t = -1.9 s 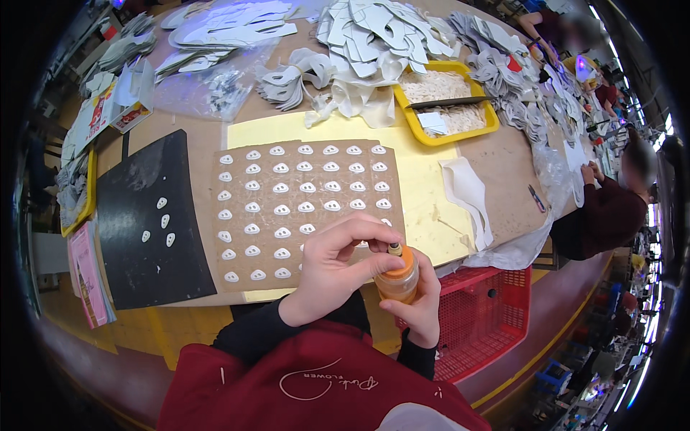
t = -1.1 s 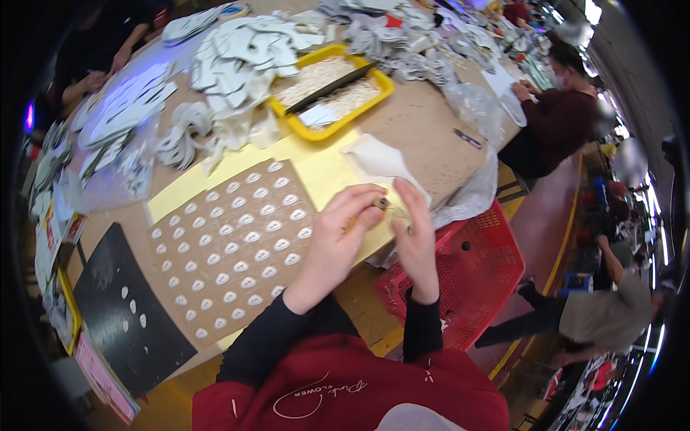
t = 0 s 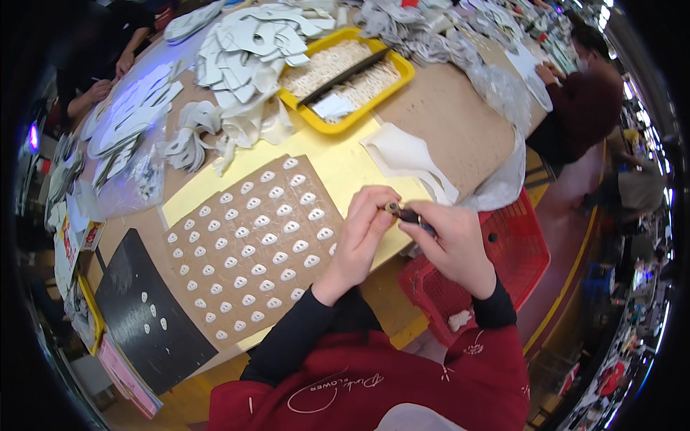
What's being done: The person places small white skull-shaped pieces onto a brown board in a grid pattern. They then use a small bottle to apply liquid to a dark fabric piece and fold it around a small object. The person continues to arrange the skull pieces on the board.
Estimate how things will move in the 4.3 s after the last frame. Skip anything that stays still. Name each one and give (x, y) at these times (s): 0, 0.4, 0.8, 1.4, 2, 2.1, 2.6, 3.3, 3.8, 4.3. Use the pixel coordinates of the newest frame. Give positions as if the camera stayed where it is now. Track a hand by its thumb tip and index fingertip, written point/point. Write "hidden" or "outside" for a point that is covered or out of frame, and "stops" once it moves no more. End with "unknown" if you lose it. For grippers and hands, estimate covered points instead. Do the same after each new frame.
glue bottle with orange cap: (382, 214) (387, 216) (383, 217) (372, 218) (367, 219) (376, 219) (380, 221) (383, 216) (388, 224) (387, 222)
blue-handled thread snips: (414, 219) (401, 209) (418, 243) (446, 211) (444, 209) hidden hidden hidden (418, 253) (419, 242)
small dark nozzle wrap tied with a band: (391, 207) (390, 195) (378, 203) (350, 210) (335, 218) (346, 218) (369, 229) (381, 216) (391, 216) (398, 214)
left hand: (388, 213)/(394, 205) (385, 204)/(394, 197) (379, 206)/(386, 209) (357, 215)/(361, 210) (347, 221)/(344, 218) (357, 223)/(352, 220) (368, 228)/(377, 231) (382, 220)/(388, 222) (386, 222)/(396, 220) (391, 220)/(399, 214)
right hand: (406, 224)/(411, 210) (406, 216)/(407, 202) (394, 247)/(398, 244) (441, 214)/(447, 205) (436, 207)/(435, 202) (437, 193)/(434, 189) (435, 205)/(432, 202) (471, 148)/(472, 138) (415, 226)/(406, 253) (411, 214)/(406, 245)

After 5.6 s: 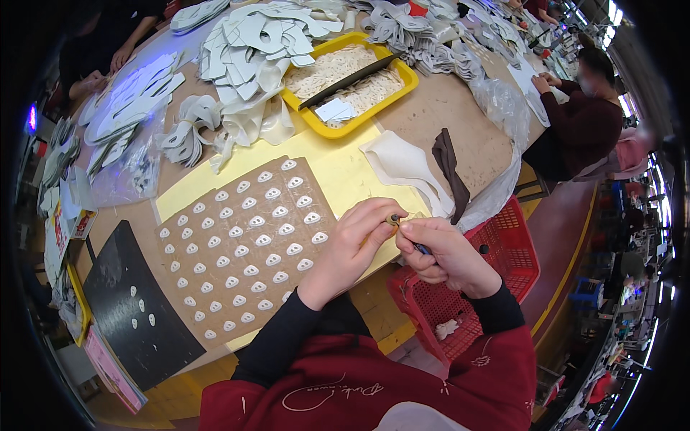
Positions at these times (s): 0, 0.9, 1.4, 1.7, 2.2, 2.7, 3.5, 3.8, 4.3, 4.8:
glue bottle with orange cap: (383, 226) (379, 223) (386, 224) (382, 226) (406, 212) (415, 201) (397, 220) (399, 219) (400, 227) (399, 220)
blue-handled thread snips: (418, 245) (433, 222) (437, 231) (417, 226) (439, 209) (438, 198) (435, 240) (435, 234) (438, 239) (453, 222)
small dark nozzle wrap tied with a band: (394, 220) (391, 218) (398, 220) (397, 215) hidden hidden (409, 208) (409, 209) (415, 216) (417, 218)
left hand: (388, 226)/(398, 216) (393, 235)/(394, 209) (397, 236)/(400, 206) (396, 234)/(398, 203) (428, 212)/(415, 191) (426, 206)/(415, 187) (408, 224)/(410, 197) (415, 228)/(416, 195) (413, 234)/(420, 206) (418, 233)/(408, 187)
right hand: (405, 223)/(408, 253) (412, 218)/(415, 209) (408, 233)/(407, 207) (400, 229)/(405, 214) (435, 202)/(424, 191) (431, 188)/(430, 185) (432, 213)/(421, 243) (430, 210)/(418, 240) (427, 217)/(424, 244) (426, 228)/(427, 208)

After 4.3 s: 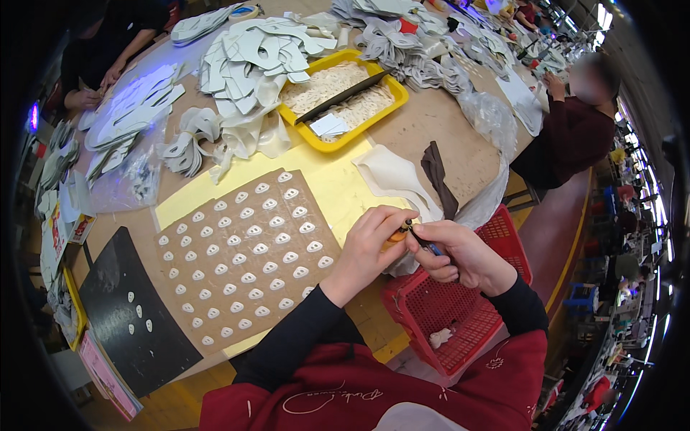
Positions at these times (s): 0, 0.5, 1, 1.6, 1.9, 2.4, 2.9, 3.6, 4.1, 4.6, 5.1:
blue-handled thread snips: (428, 245) (443, 229) (426, 237) (448, 222) (447, 221) (450, 228) (410, 237) (433, 229) (438, 259) (418, 263) (415, 256)
small dark nozzle wrap tied with a band: (406, 224) (408, 226) (415, 219) (415, 230) (414, 228) (403, 231) (390, 226) (403, 230) stops
left hand: (405, 242)/(411, 214) (409, 241)/(399, 197) (415, 238)/(409, 206) (414, 243)/(405, 216) (409, 244)/(402, 219) (401, 241)/(393, 220) (396, 239)/(390, 218) (402, 244)/(396, 220) (400, 238)/(394, 215) (398, 244)/(402, 217) (397, 243)/(400, 218)
right hand: (418, 224)/(415, 249) (417, 235)/(418, 215) (421, 230)/(426, 232) (423, 228)/(434, 241) (422, 228)/(426, 242) (426, 235)/(423, 200) (390, 239)/(402, 237) (411, 232)/(426, 240) (437, 239)/(425, 252) (416, 235)/(408, 261) (412, 231)/(402, 254)

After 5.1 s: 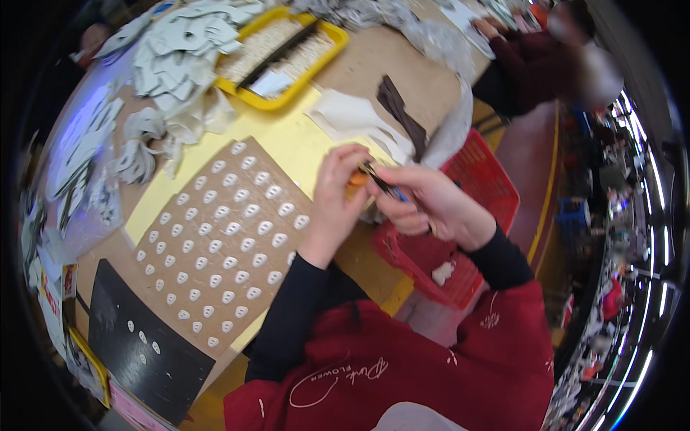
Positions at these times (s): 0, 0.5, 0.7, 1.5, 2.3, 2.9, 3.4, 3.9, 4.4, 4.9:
glue bottle with orange cap: (355, 179) (355, 177) (353, 175) (357, 176) (366, 177) (373, 180) (367, 182) (354, 202) (346, 202) (361, 196)
blue-handled thread snips: (390, 191) (396, 190) (388, 190) (394, 190) (393, 163) (398, 151) (399, 174) (393, 182) (395, 158) (562, 185)
small dark nozzle wrap tied with a band: (367, 166) (364, 163) (365, 163) (366, 163) (379, 170) (386, 172) (378, 174) (365, 190) (360, 184) (563, 146)
left hand: (368, 184)/(364, 156) (371, 180)/(364, 159) (371, 180)/(364, 160) (370, 180)/(364, 158) (383, 186)/(369, 161) (384, 188)/(372, 162) (382, 186)/(369, 161) (376, 191)/(373, 172) (369, 193)/(365, 180) (377, 191)/(374, 178)
right hand: (380, 165)/(375, 192) (379, 167)/(378, 190) (379, 167)/(373, 189) (377, 168)/(381, 189) (382, 173)/(391, 179) (395, 172)/(405, 181) (379, 194)/(390, 170) (374, 199)/(378, 195) (378, 181)/(393, 186) (565, 161)/(549, 155)

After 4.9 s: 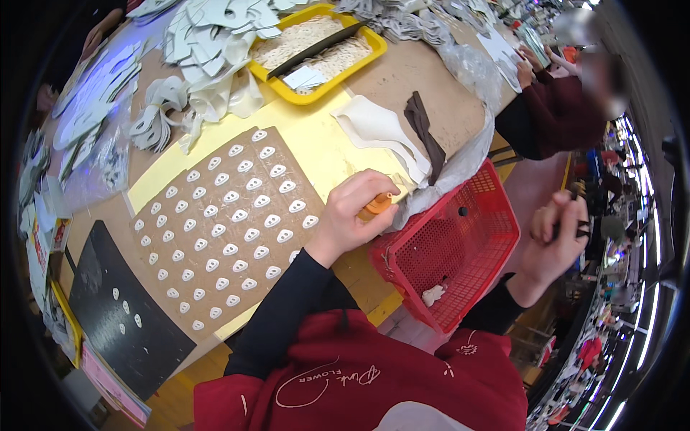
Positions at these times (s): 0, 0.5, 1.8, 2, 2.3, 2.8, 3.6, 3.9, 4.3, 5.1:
glue bottle with orange cap: (372, 207) (364, 202) (371, 206) (361, 199) stops
blue-handled thread snips: (575, 228) hidden (435, 121) stops
dark brown fabric piece: (425, 136) (425, 136) (465, 131) (449, 146) (404, 186) (230, 333) hidden hidden hidden (344, 311)
left hand: (390, 204)/(390, 191) (383, 205)/(384, 184) (388, 228)/(366, 183) (404, 257)/(399, 233) (391, 279)/(395, 265) (265, 306)/(249, 287) (148, 302)/(140, 277) (49, 338)/(53, 338) (55, 323)/(58, 322) (94, 340)/(101, 346)
right hand: (576, 204)/(561, 196) (503, 192)/(496, 186) (470, 120)/(471, 123) (529, 127)/(526, 132) (374, 212)/(384, 206) (291, 252)/(299, 242) (283, 260)/(288, 253) (271, 254)/(276, 246) (277, 229)/(284, 223) (414, 300)/(425, 292)

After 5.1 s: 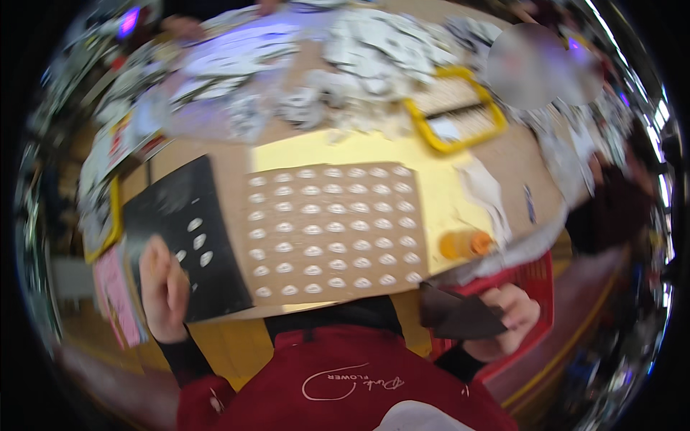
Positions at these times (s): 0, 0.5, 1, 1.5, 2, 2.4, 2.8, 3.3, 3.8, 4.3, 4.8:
dark brown fabric piece: (460, 314) (490, 305) (451, 297) (443, 277) (440, 289) (407, 281) (449, 308) (449, 297) (454, 285) (472, 290) (482, 318)
yellow rubber band: hidden (405, 317) (420, 311) (427, 293) (478, 318) (461, 338) (481, 355) (485, 287) (497, 290) (507, 310) (517, 329)
left hand: (160, 252)/(163, 262) (425, 313)/(419, 306) (439, 297)/(447, 282) (449, 274)/(453, 262) (439, 313)/(444, 317) (444, 318)/(445, 317) (456, 337)/(478, 295) (450, 290)/(477, 259) (450, 267)/(457, 265) (459, 287)/(482, 277) (486, 318)/(497, 299)
right hand: (490, 327)/(498, 324) (506, 298)/(509, 288) (464, 297)/(473, 291) (455, 334)/(476, 314) (527, 326)/(530, 307) (456, 359)/(457, 348) (502, 397)/(469, 367) (447, 306)/(456, 285) (473, 289)/(481, 286) (458, 296)/(470, 280) (491, 313)/(498, 298)

